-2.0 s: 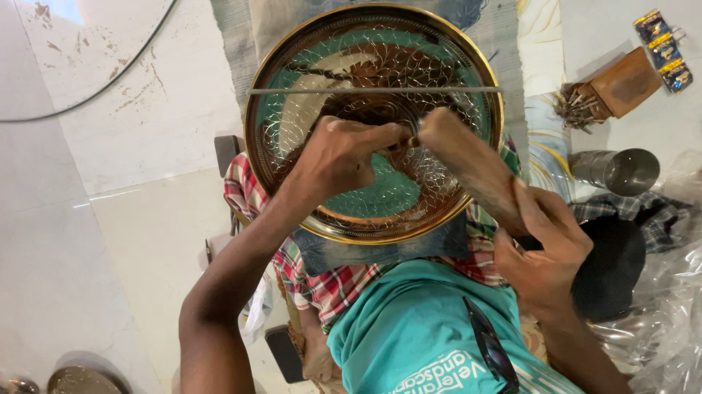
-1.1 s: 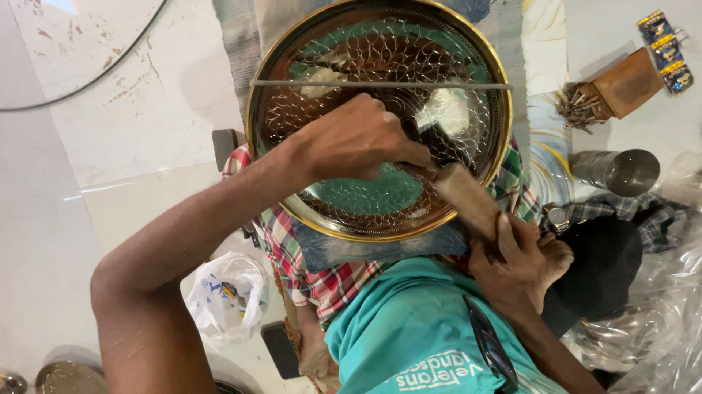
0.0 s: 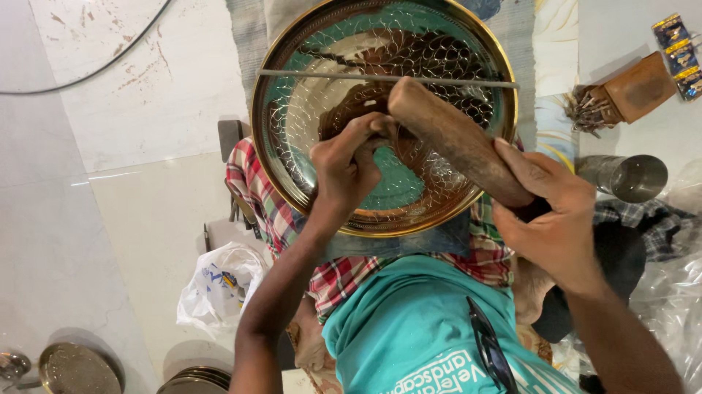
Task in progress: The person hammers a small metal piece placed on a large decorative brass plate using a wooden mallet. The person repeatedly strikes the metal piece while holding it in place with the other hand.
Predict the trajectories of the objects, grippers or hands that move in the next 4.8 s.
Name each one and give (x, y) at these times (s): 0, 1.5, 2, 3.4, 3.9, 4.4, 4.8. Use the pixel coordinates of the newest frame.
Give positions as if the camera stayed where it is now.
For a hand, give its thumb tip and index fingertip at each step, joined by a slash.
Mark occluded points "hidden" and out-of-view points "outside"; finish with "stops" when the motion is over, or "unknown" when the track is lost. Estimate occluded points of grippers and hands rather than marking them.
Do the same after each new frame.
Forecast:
wooden mallet: (463, 146) (498, 185) (462, 159) (443, 136) (442, 133) (490, 135) (488, 171)
small metal punch: (383, 134) (405, 139) (392, 141) (371, 148) (375, 146) (383, 142) (408, 145)
left hand: (365, 127)/(382, 114) (375, 138)/(409, 126) (368, 143)/(398, 131) (360, 146)/(377, 133) (356, 156)/(372, 145) (363, 151)/(387, 129) (369, 144)/(408, 134)
right hand: (498, 203)/(498, 139) (489, 230)/(520, 199) (510, 216)/(517, 163) (514, 182)/(495, 127) (502, 189)/(481, 128) (501, 199)/(517, 150) (499, 230)/(518, 183)

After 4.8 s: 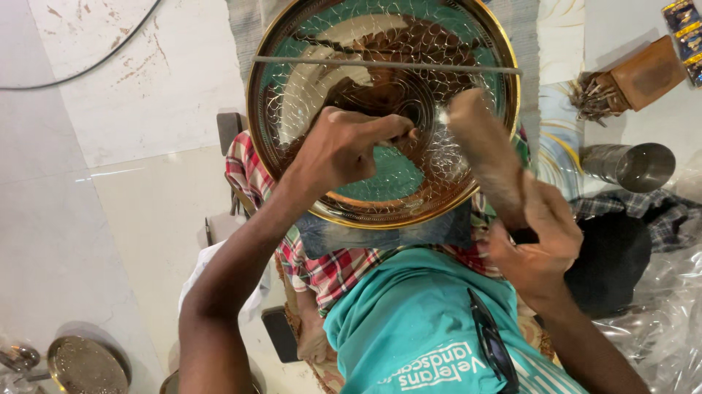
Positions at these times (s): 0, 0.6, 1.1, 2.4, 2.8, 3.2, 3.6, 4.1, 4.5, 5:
wooden mallet: (490, 162) (486, 191) (476, 136) (441, 130) (474, 139) (498, 200) (544, 193) (599, 38) (552, 118) (579, 125)
small metal punch: (408, 136) (403, 141) (391, 136) (375, 139) (390, 136) (418, 165) (274, 166) (280, 207) (282, 195) (304, 153)
left hand: (369, 136)/(408, 125) (373, 140)/(408, 126) (359, 151)/(389, 126) (357, 150)/(374, 127) (361, 158)/(384, 137) (386, 140)/(421, 142) (292, 162)/(275, 153) (292, 201)/(278, 192) (293, 194)/(278, 186) (318, 163)/(303, 142)
right hand: (501, 221)/(520, 174) (487, 238)/(514, 199) (509, 205)/(517, 154) (498, 195)/(486, 129) (512, 210)/(505, 150) (496, 237)/(521, 203) (500, 213)/(519, 209) (529, 89)/(548, 61) (499, 147)/(516, 134) (511, 177)/(530, 145)

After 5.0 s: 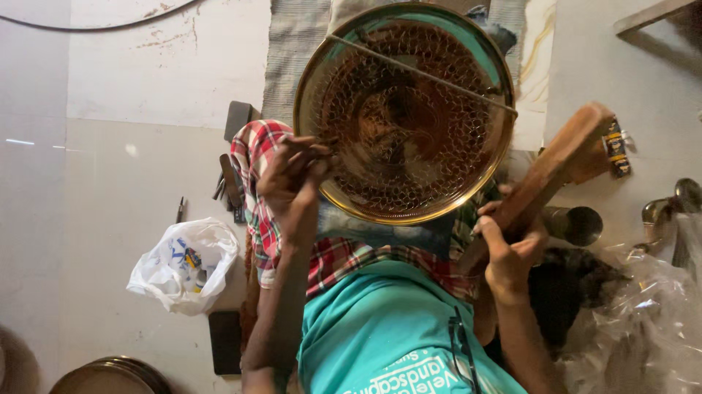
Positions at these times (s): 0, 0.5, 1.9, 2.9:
wooden mallet: (537, 184) (509, 215) (563, 157) (495, 135)
small metal punch: (310, 151) (447, 105) (442, 131) (434, 141)
left hand: (320, 163)/(313, 141) (428, 120)/(450, 105) (418, 145)/(446, 116) (400, 153)/(433, 131)
right hand: (480, 217)/(498, 194) (450, 256)/(476, 245) (542, 198)/(570, 149) (522, 184)/(525, 139)

